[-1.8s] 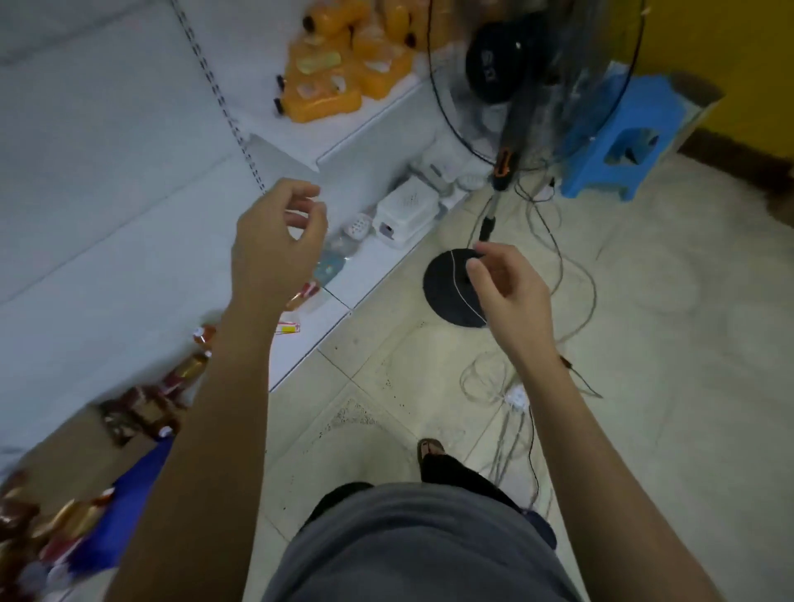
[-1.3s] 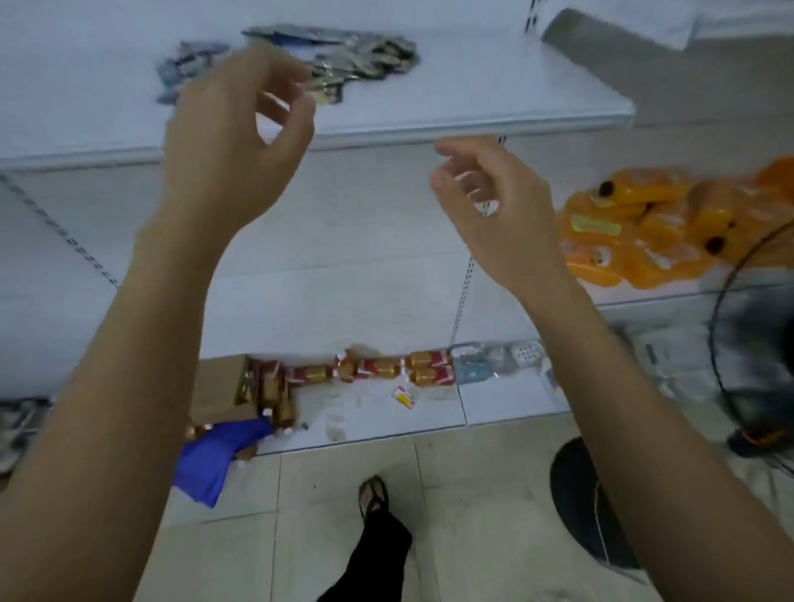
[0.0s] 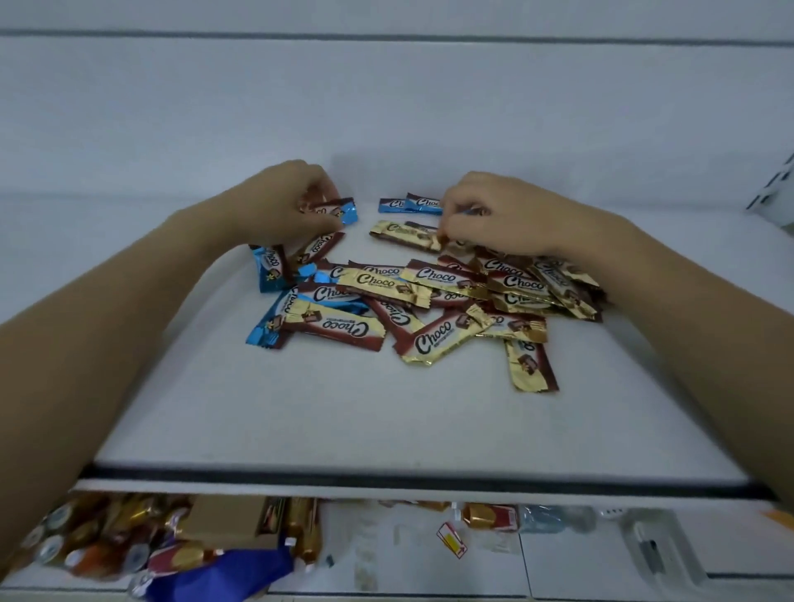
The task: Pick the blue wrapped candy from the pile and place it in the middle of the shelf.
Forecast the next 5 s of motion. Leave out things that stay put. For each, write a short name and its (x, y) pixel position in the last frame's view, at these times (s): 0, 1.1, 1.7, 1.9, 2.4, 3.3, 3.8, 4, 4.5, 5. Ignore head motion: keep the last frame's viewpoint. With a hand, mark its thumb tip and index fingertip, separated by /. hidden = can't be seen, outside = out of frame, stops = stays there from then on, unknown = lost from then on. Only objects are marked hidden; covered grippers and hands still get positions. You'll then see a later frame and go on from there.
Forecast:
bunch of blue wrapped candy bars: (328, 211) (279, 187) (279, 207) (285, 181) (325, 232) (329, 234) (302, 184) (268, 208) (332, 241) (347, 162)
bunch of blue wrapped candy bars: (434, 206) (431, 185) (431, 227) (470, 180) (465, 229) (437, 180) (503, 162) (505, 180) (534, 166) (513, 191)
left hand: (344, 217)/(337, 199) (329, 226)/(304, 201) (289, 223)/(303, 201) (304, 192)/(310, 182) (363, 276)/(346, 261) (354, 285)/(365, 249) (316, 188)/(337, 183) (281, 209)/(294, 214) (348, 278)/(335, 254) (369, 181)/(380, 179)
right hand: (434, 226)/(441, 236) (416, 166)/(425, 181) (417, 221)/(427, 217) (449, 161)/(462, 178) (427, 223)/(451, 226) (416, 172)/(429, 146) (477, 137)/(468, 148) (476, 164)/(469, 162) (497, 163)/(487, 143) (478, 230)/(518, 235)

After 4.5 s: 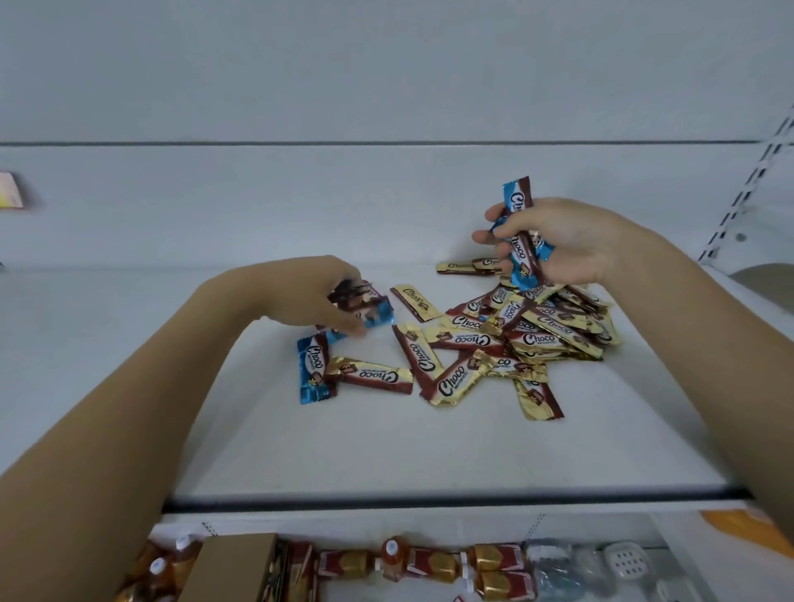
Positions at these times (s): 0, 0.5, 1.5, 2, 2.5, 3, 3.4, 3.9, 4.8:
bunch of blue wrapped candy bars: (357, 300) (375, 238) (411, 298) (417, 303) (408, 300) (420, 271) (463, 283) (408, 250) (302, 294)
bunch of blue wrapped candy bars: (521, 236) (507, 256) (519, 275) (570, 258) (546, 241) (539, 266) (591, 245) (556, 264) (463, 272)
left hand: (373, 332)/(359, 311) (392, 252)/(403, 250) (398, 303)/(435, 278) (415, 308)/(432, 297) (401, 302)/(426, 289) (441, 300)/(427, 281) (493, 316)/(468, 303) (438, 255)/(438, 265) (322, 348)/(317, 313)
right hand: (491, 234)/(482, 220) (480, 287)/(513, 290) (503, 316)/(505, 302) (544, 293)/(568, 287) (509, 265)/(553, 271) (499, 301)/(543, 290) (565, 255)/(570, 254) (517, 287)/(536, 288) (431, 290)/(445, 277)

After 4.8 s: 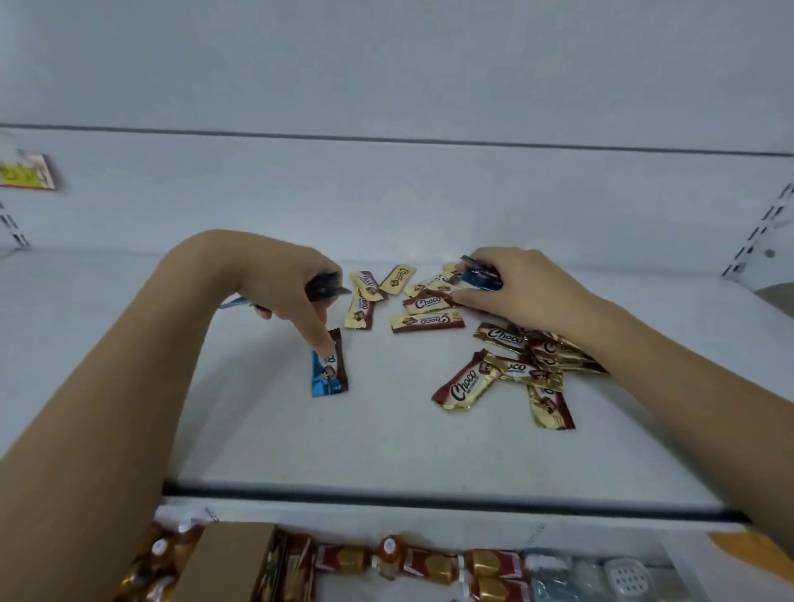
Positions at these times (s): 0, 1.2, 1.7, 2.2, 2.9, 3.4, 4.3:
bunch of blue wrapped candy bars: (319, 288) (405, 299) outside hidden hidden hidden outside
bunch of blue wrapped candy bars: (480, 274) (513, 250) (688, 473) outside hidden hidden outside
left hand: (335, 342)/(333, 308) (426, 321)/(405, 301) outside unknown
right hand: (447, 291)/(461, 278) (486, 240)/(471, 232) (544, 408)/(542, 311) outside unknown

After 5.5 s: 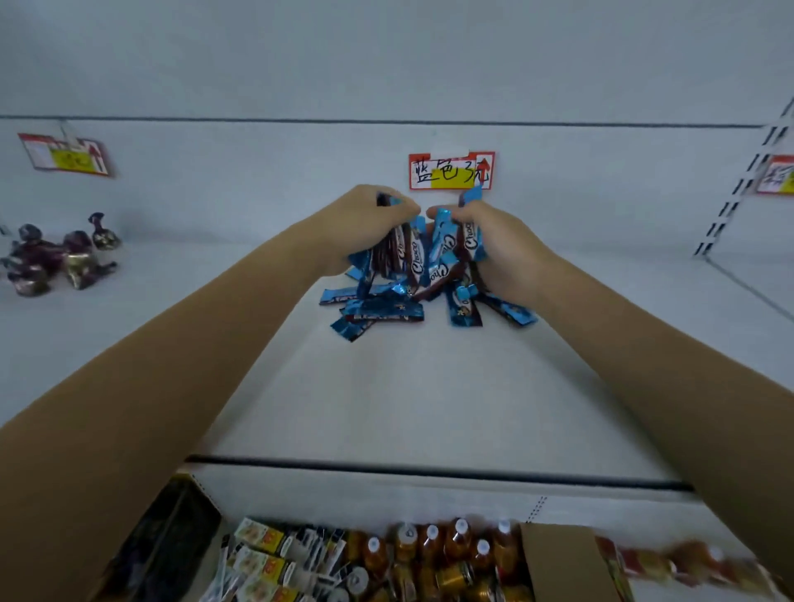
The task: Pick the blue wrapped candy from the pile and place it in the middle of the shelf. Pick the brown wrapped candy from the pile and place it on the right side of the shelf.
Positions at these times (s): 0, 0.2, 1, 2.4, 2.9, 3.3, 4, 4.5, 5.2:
bunch of blue wrapped candy bars: (395, 249) (394, 267) (383, 308) hidden hidden hidden hidden hidden hidden
bunch of blue wrapped candy bars: (454, 245) (447, 264) (445, 304) hidden hidden hidden hidden hidden hidden
left hand: (419, 207)/(420, 214) (419, 239)/(415, 198) (426, 295)/(432, 255) outside outside unknown
right hand: (444, 218)/(420, 213) (452, 228)/(432, 202) (442, 268)/(433, 250) outside unknown

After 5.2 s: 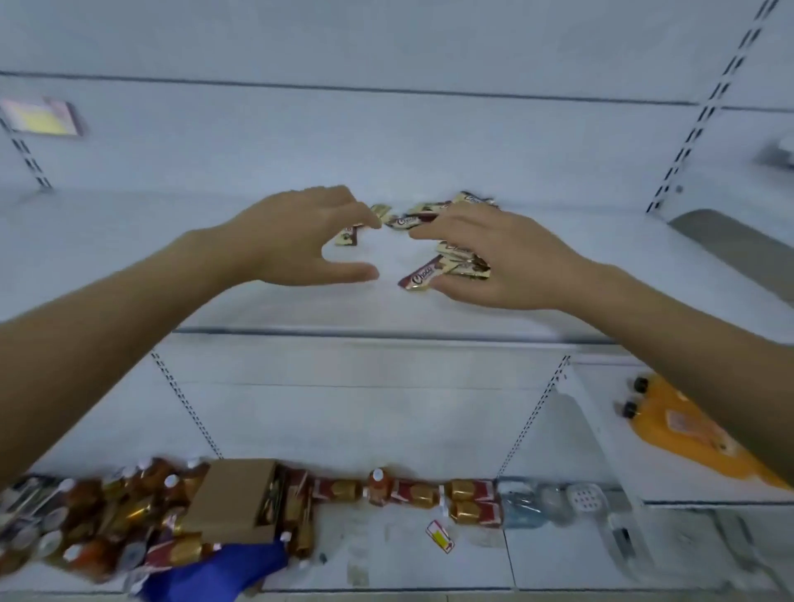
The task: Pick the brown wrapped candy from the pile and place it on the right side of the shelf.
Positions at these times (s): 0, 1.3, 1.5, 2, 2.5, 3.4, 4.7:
bunch of brown and cream wrapped candy bars: (360, 226) (414, 217) (407, 220) (384, 230) (381, 187) hidden hidden
bunch of brown and cream wrapped candy bars: (464, 258) (515, 187) (511, 189) (504, 187) (511, 184) outside outside
left hand: (375, 264)/(376, 224) (451, 211)/(424, 218) (430, 222)/(413, 204) (389, 195)/(404, 190) (384, 165)/(373, 151) unknown
right hand: (431, 273)/(416, 231) (494, 202)/(504, 167) (492, 202)/(503, 173) (492, 192)/(498, 173) (492, 182)/(501, 169) outside outside

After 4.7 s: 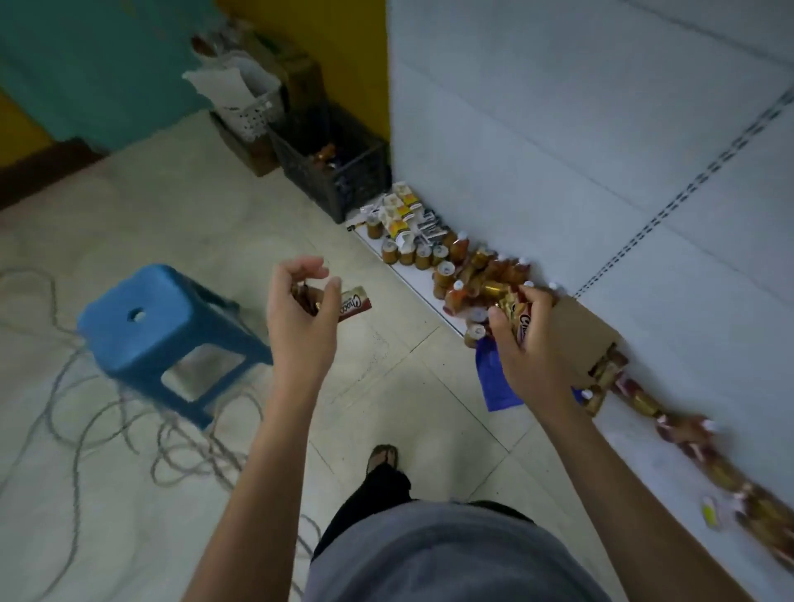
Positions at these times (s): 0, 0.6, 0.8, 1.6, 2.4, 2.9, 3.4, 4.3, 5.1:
bunch of brown and cream wrapped candy bars: (330, 300) outside outside outside outside outside outside hidden hidden
bunch of brown and cream wrapped candy bars: (516, 314) outside outside outside outside outside outside hidden hidden
left hand: (334, 276)/(323, 260) outside outside outside outside outside outside (507, 306)/(517, 306) outside
right hand: (493, 306)/(510, 286) outside outside outside outside outside outside (569, 496)/(596, 483) outside

